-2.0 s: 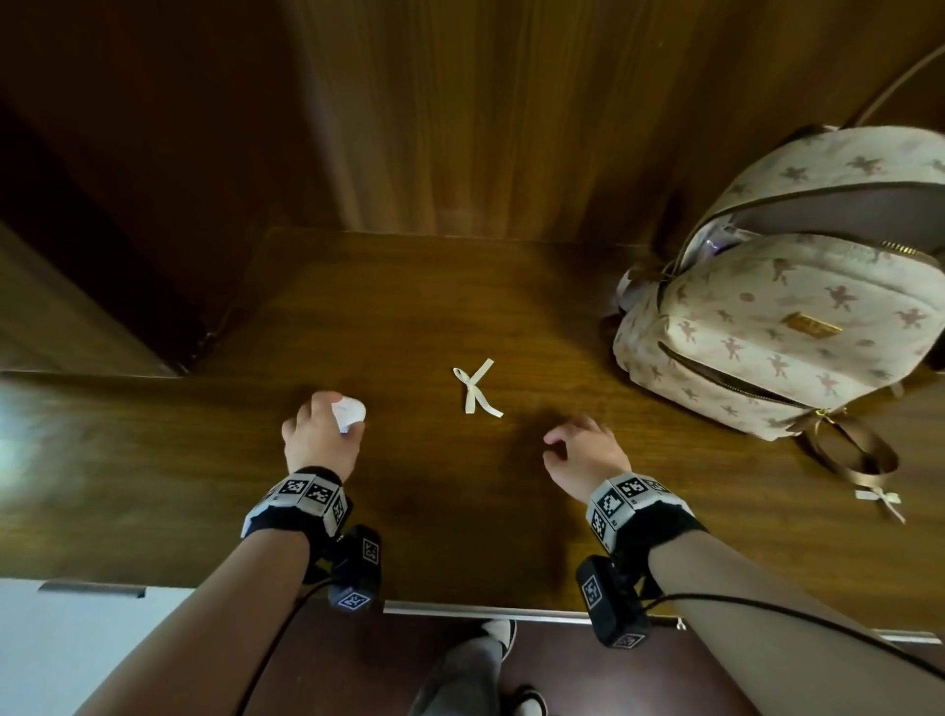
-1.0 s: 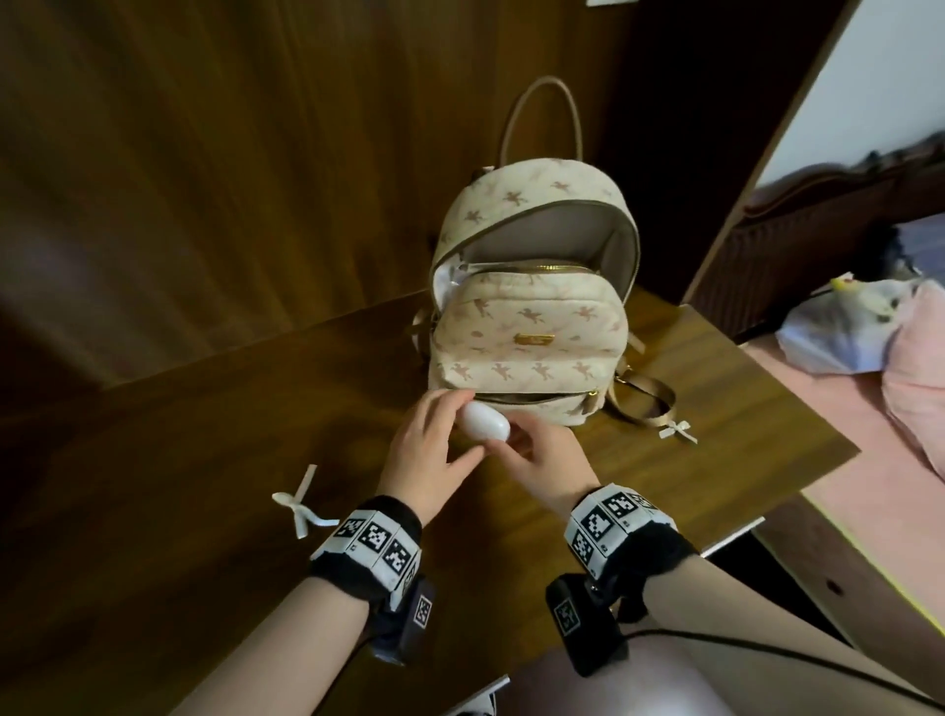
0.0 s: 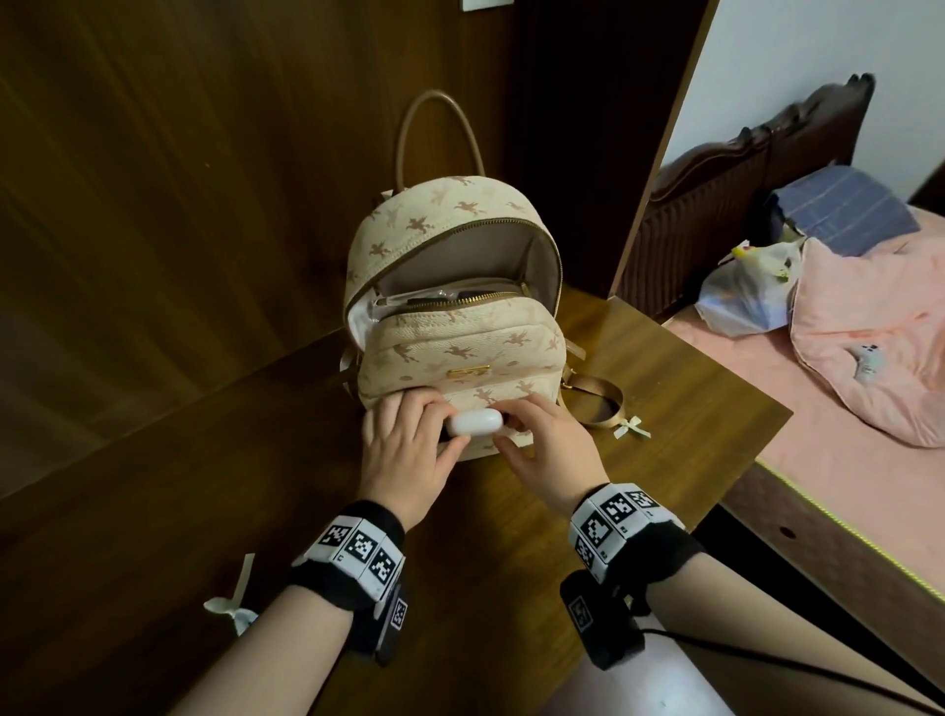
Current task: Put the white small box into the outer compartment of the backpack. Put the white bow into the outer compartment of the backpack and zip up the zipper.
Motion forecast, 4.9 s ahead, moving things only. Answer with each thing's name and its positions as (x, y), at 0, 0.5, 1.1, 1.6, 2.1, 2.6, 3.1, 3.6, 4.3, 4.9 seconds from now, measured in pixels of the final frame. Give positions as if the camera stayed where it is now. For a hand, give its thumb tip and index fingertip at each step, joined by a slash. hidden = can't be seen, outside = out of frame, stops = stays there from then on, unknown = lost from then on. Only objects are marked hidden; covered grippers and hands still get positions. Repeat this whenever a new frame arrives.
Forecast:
small white earbud case: (475, 422) (458, 414) (481, 419) (482, 420) (490, 419) (496, 425) hidden hidden hidden hidden
left hand: (463, 436)/(446, 416) (444, 426)/(431, 413) (465, 432)/(449, 418) (463, 436)/(451, 425) (441, 447)/(440, 442) (449, 444)/(441, 444) (447, 446)/(443, 445) (439, 448)/(435, 444) (455, 456)/(432, 447) (466, 457)/(437, 444)
right hand: (493, 437)/(490, 405) (488, 439)/(481, 416) (505, 472)/(490, 438) (514, 465)/(491, 436) (486, 491)/(460, 441) (505, 492)/(479, 435) (506, 478)/(485, 436) (516, 462)/(497, 426) (608, 414)/(612, 403) (636, 428)/(629, 425)

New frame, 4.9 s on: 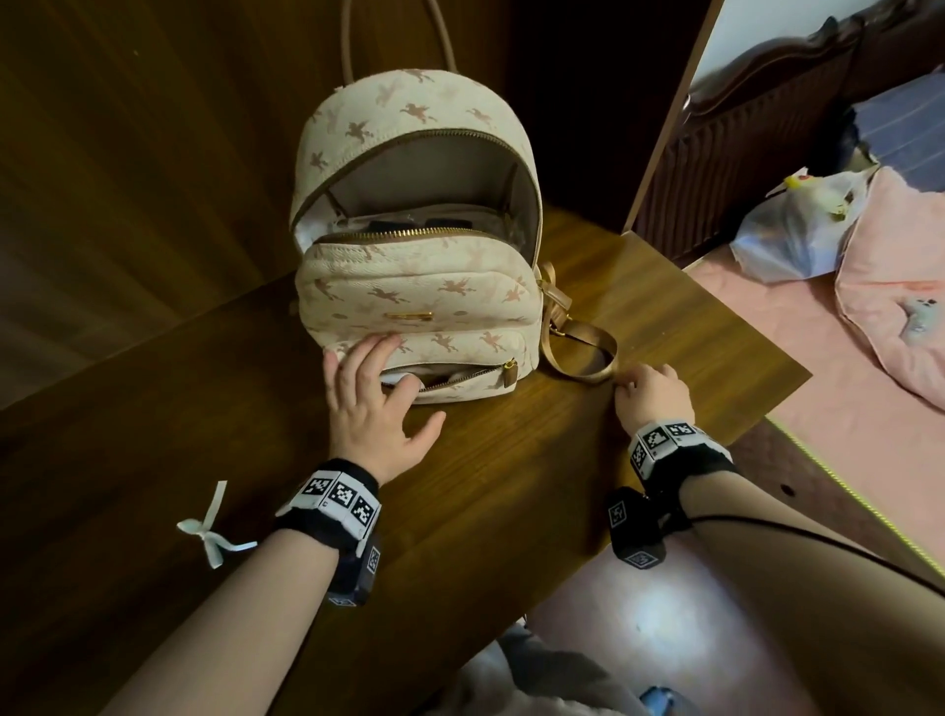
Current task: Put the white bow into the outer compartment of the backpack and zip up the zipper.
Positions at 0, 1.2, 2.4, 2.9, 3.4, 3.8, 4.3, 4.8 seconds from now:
left hand: (434, 405)/(405, 390) (416, 436)/(409, 395) (415, 450)/(405, 395) (420, 448)/(407, 393) (424, 448)/(408, 393) (423, 450)/(407, 393) (421, 454)/(407, 393) (389, 433)/(400, 383)
right hand: (627, 384)/(621, 380) (469, 364)/(470, 359) (439, 388)/(418, 381) (440, 407)/(428, 385) (442, 425)/(432, 381) (435, 413)/(429, 374) (455, 410)/(446, 388) (445, 416)/(443, 388)

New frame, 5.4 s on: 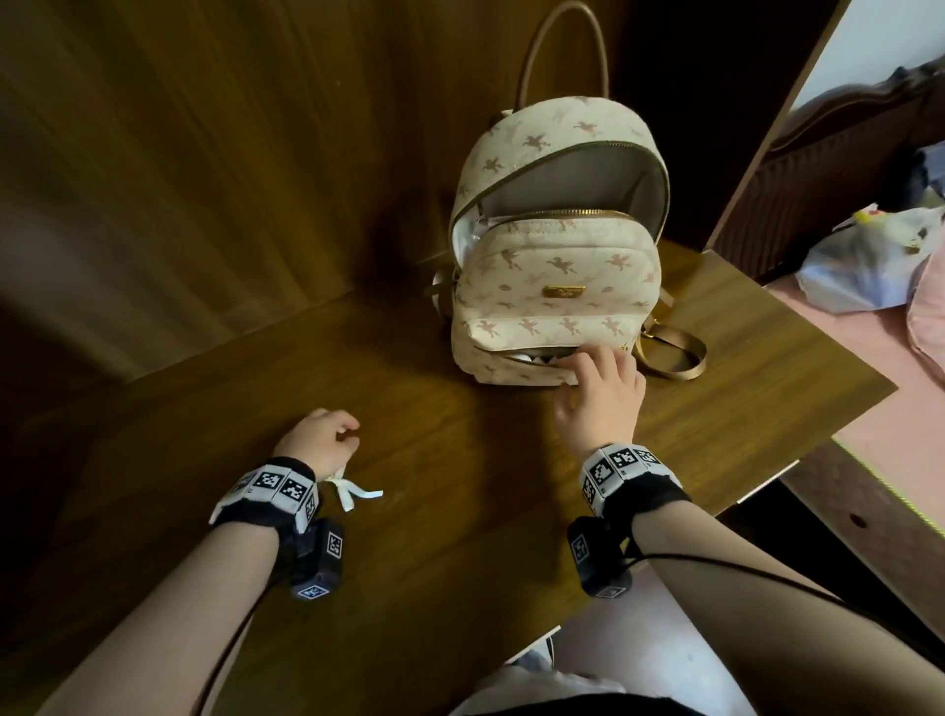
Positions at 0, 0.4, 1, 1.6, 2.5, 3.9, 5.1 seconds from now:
white ribbon bow with long tails: (345, 487) (353, 494) (445, 424) (568, 366) (528, 340) (548, 347) (542, 351)
left hand: (355, 434)/(358, 424) (351, 468)/(349, 443) (433, 411)/(446, 406) (551, 375)/(560, 367) (446, 329)/(445, 319) (519, 336)/(464, 272) (513, 340)/(460, 277)
right hand: (561, 394)/(565, 368) (553, 413)/(560, 368) (547, 398)/(560, 363) (572, 352)/(574, 387) (566, 349)/(554, 344) (567, 353)/(569, 347) (565, 370)/(558, 361)

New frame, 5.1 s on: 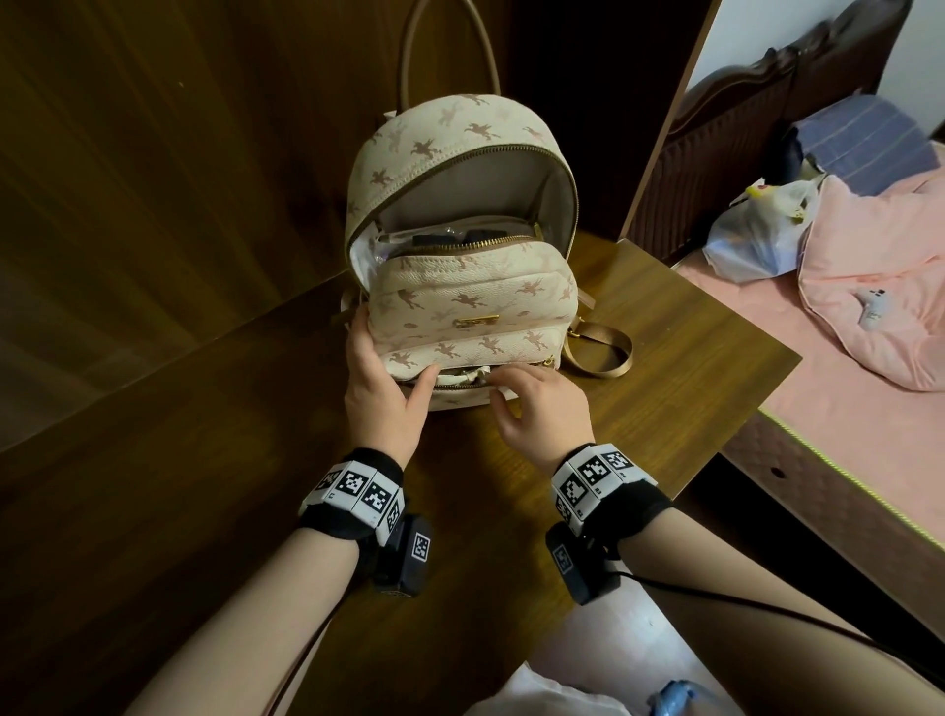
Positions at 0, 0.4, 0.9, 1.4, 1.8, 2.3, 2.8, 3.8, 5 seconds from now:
left hand: (434, 367)/(363, 307) (445, 372)/(367, 305) (454, 369)/(365, 304) (456, 374)/(348, 302) (455, 372)/(354, 298) (452, 373)/(356, 299) (455, 380)/(364, 307) (457, 377)/(357, 298) (385, 272)/(409, 252)
right hand: (495, 393)/(486, 384) (489, 398)/(478, 372) (514, 415)/(498, 376) (510, 420)/(491, 368) (535, 396)/(521, 365) (512, 408)/(497, 377) (505, 429)/(498, 390) (523, 421)/(505, 378) (578, 284)/(553, 264)

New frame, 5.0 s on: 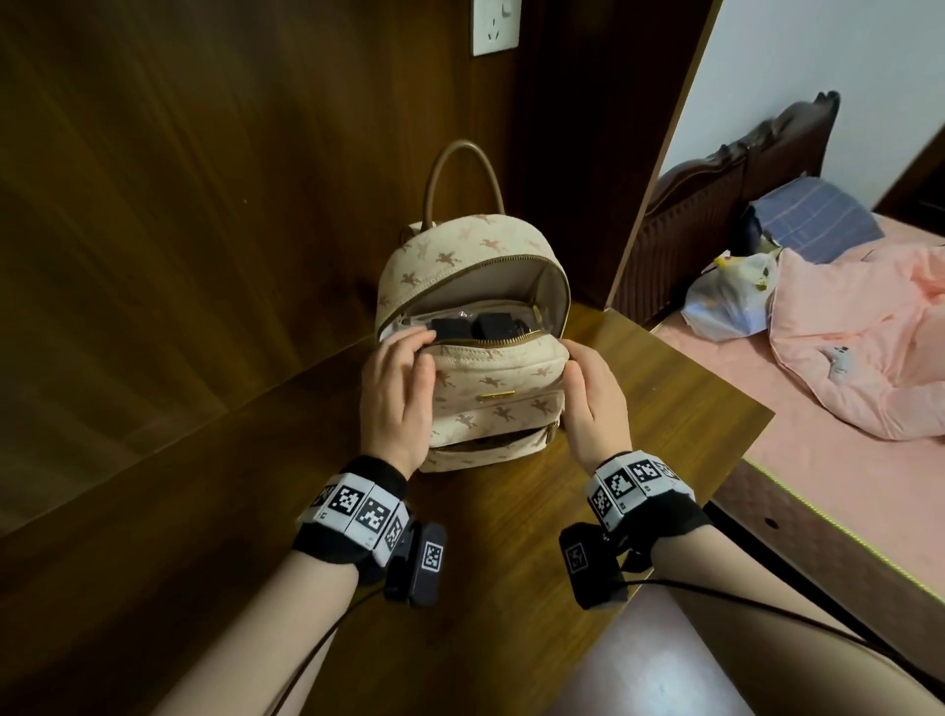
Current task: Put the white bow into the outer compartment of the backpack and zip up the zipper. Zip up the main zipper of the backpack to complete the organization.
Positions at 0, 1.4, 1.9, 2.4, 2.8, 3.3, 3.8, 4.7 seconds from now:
left hand: (419, 354)/(434, 335) (478, 283)/(505, 266) (503, 261)/(511, 265) (503, 260)/(528, 277) (508, 286)/(511, 276) (527, 304)/(525, 286) (524, 312)/(528, 297) (510, 308)/(511, 299)
right hand: (574, 360)/(552, 342) (520, 346)/(517, 333) (521, 356)/(515, 340) (516, 359)/(521, 334) (517, 354)/(517, 333) (519, 353)/(517, 335) (518, 354)/(515, 335) (530, 320)/(534, 298)

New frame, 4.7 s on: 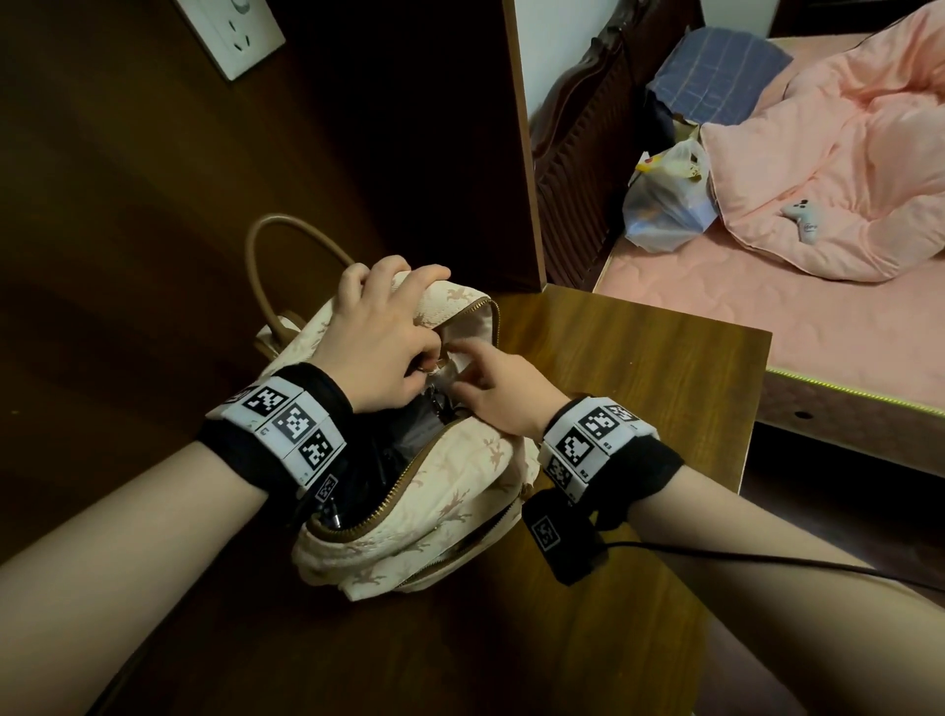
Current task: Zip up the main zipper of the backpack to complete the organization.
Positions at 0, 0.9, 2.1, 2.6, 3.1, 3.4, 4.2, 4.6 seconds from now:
cream patterned backpack: (413, 443) (406, 441) (393, 453) (386, 450) (387, 451) (387, 454) (388, 470) (381, 486)
left hand: (419, 375)/(415, 366) (356, 410)/(362, 399) (313, 441)/(309, 430) (285, 458)/(277, 452) (274, 474)/(273, 467) (281, 468)/(275, 464) (305, 475)/(356, 443) (329, 470)/(356, 452)
right hand: (448, 384)/(444, 348) (452, 374)/(442, 355) (406, 436)/(397, 381) (402, 443)/(393, 386) (403, 443)/(394, 387) (404, 434)/(392, 392) (391, 414)/(414, 428) (316, 456)/(367, 446)

